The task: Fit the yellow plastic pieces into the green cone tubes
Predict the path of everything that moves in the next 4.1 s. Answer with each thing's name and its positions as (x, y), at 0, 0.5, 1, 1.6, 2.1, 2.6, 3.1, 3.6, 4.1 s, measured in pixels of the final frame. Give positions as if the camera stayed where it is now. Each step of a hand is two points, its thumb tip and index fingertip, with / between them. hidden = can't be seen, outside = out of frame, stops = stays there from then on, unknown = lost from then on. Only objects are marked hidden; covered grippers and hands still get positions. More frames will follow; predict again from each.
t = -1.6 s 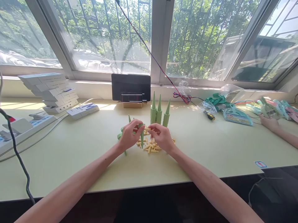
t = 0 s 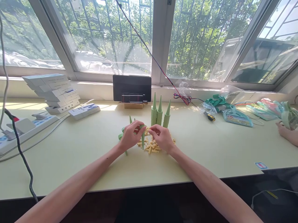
right hand: (149, 130)/(149, 132) (148, 130)/(149, 131) (149, 129)/(150, 132) (150, 128)/(154, 138) (147, 131)/(154, 140) (148, 129)/(155, 142) (148, 129)/(154, 145) (149, 129)/(149, 130) (148, 131)/(148, 133)

